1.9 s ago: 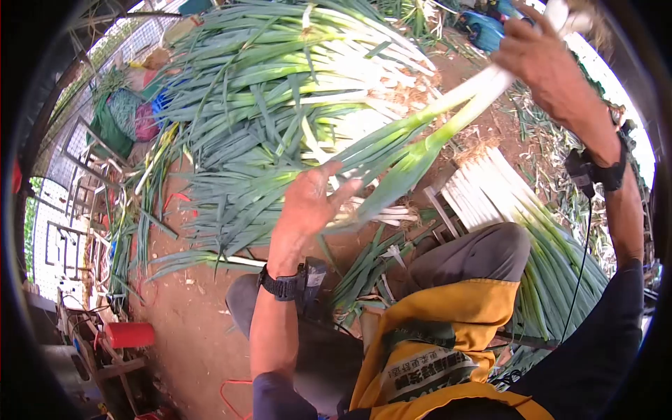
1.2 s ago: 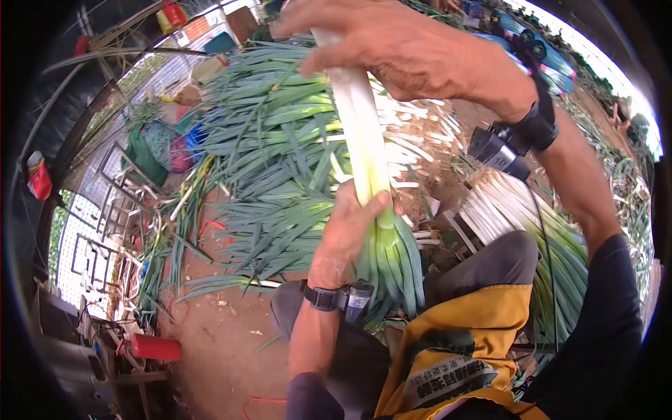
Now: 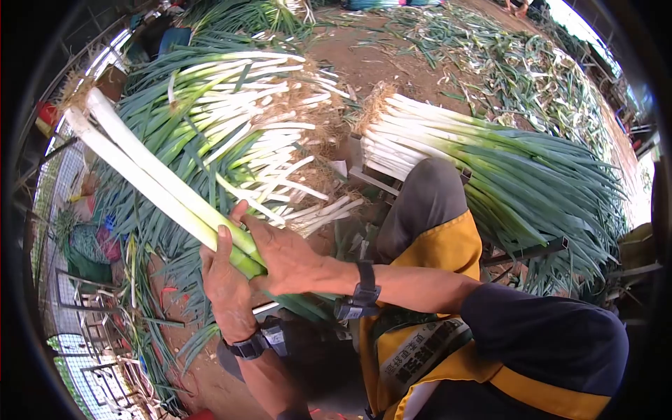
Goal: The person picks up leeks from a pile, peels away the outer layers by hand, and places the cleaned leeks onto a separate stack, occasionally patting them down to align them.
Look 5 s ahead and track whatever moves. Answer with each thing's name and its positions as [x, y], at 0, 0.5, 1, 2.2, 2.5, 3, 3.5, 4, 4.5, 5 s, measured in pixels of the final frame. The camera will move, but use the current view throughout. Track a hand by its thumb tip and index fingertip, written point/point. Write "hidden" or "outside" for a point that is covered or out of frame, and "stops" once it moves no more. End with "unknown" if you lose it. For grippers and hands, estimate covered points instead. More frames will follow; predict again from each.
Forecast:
pair of leeks: [215, 231] [225, 187] hidden [473, 129] [471, 131] [471, 130] [460, 129] [460, 129] hidden hidden
left hand: [219, 227]/[231, 214] [207, 220]/[210, 185] unknown
right hand: [255, 285]/[250, 217] [263, 218]/[261, 135] unknown

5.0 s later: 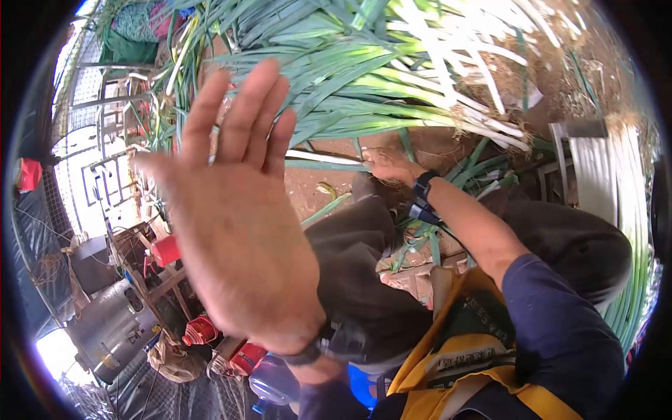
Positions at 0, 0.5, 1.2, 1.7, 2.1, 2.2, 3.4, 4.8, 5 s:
single leek: [302, 156] [282, 152] [586, 197] hidden hidden hidden [649, 253] [651, 267] [651, 267]
left hand: [139, 154]/[228, 71] [130, 154]/[219, 85] [581, 231]/[569, 192] unknown
right hand: [366, 168]/[364, 158] [348, 187]/[353, 183] unknown

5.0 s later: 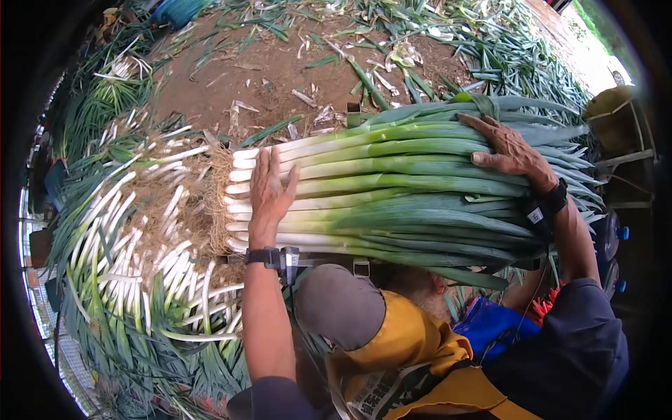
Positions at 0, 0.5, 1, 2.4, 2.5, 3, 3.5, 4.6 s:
bunch of green leek leaf scraps: [307, 325] [307, 325] [307, 325] [307, 325] [307, 325] [307, 325] [312, 338] [178, 101]
left hand: [297, 171]/[272, 150] [298, 168]/[276, 147] [300, 165]/[274, 146] [160, 408]/[166, 392] [156, 400]/[165, 387] [160, 410]/[165, 393] outside/[177, 406] outside/[184, 412]
right hand: [472, 160]/[465, 117] [542, 147]/[540, 136] [470, 143]/[461, 109] [365, 387]/[370, 381] [361, 390]/[367, 384] [355, 375]/[356, 371] [316, 330]/[297, 344] [267, 91]/[240, 56]

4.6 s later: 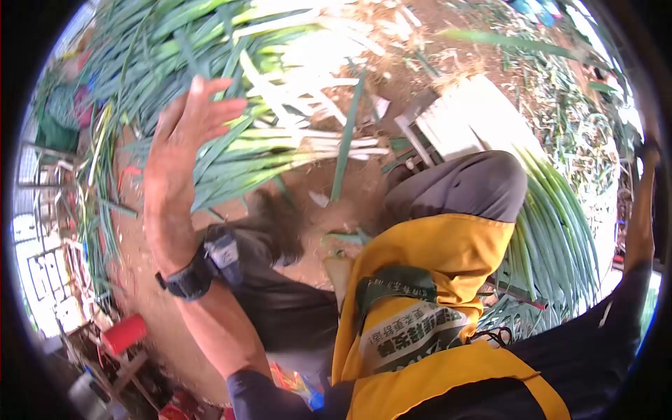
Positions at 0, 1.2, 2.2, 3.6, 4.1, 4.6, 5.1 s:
pair of leeks: hidden [280, 164] [271, 158] [123, 288] [279, 169] [233, 165] [201, 123]
left hand: [195, 78]/[227, 87] [161, 81]/[190, 90] [225, 69]/[225, 73] unknown
right hand: [598, 125]/[596, 106] [350, 174]/[351, 151] [345, 172]/[343, 164] [306, 317]/[216, 154] [335, 222]/[312, 169] [297, 229]/[294, 154] [293, 219]/[302, 150]

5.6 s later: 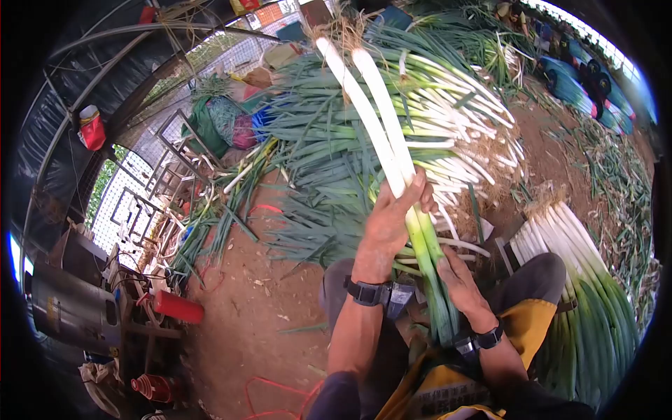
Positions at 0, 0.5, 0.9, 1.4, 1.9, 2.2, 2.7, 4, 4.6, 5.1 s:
pair of leeks: [416, 215] [398, 217] [378, 193] [595, 171] [614, 263] [611, 262] [608, 256] [592, 271] [594, 280] [595, 283]
left hand: [419, 176]/[427, 176] [421, 188]/[418, 170] [312, 178]/[357, 126] [519, 181]/[532, 194] [566, 238]/[562, 241] [573, 241]/[570, 232] [577, 239]/[575, 217] [583, 238]/[582, 219] [574, 235]/[580, 223] [574, 235]/[580, 223]
right hand: [438, 262]/[433, 250] [414, 278]/[449, 229] [448, 224]/[450, 177] [640, 202]/[634, 177] [629, 294]/[633, 266] [626, 288]/[630, 262] [626, 285]/[629, 259] [612, 290]/[620, 260] [619, 302]/[626, 287] [618, 319]/[621, 326]

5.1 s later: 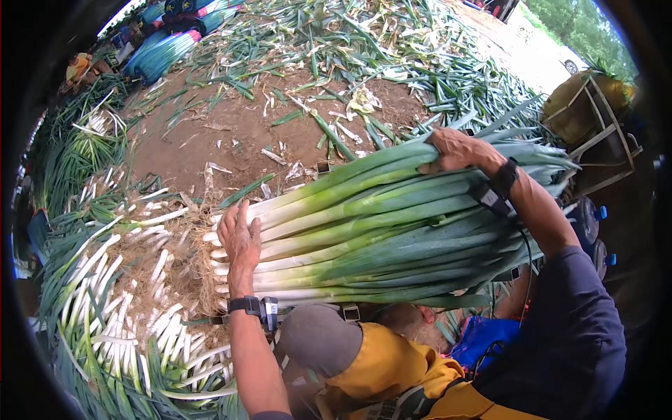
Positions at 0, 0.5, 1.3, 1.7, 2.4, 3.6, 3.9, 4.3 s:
pair of leeks: [341, 183] [346, 179] [345, 185] [345, 183] [319, 181] [319, 181] hidden hidden
left hand: [258, 222]/[246, 203] [258, 222]/[246, 204] [258, 223]/[246, 205] [257, 223]/[246, 204] [261, 221]/[247, 204] [179, 396]/[182, 389] outside outside
right hand: [421, 172]/[432, 157] [434, 179]/[412, 134] [436, 130]/[458, 138] [467, 143]/[476, 152] [463, 144]/[480, 124] [309, 196]/[277, 168] [238, 406]/[226, 388] [220, 399]/[194, 377]

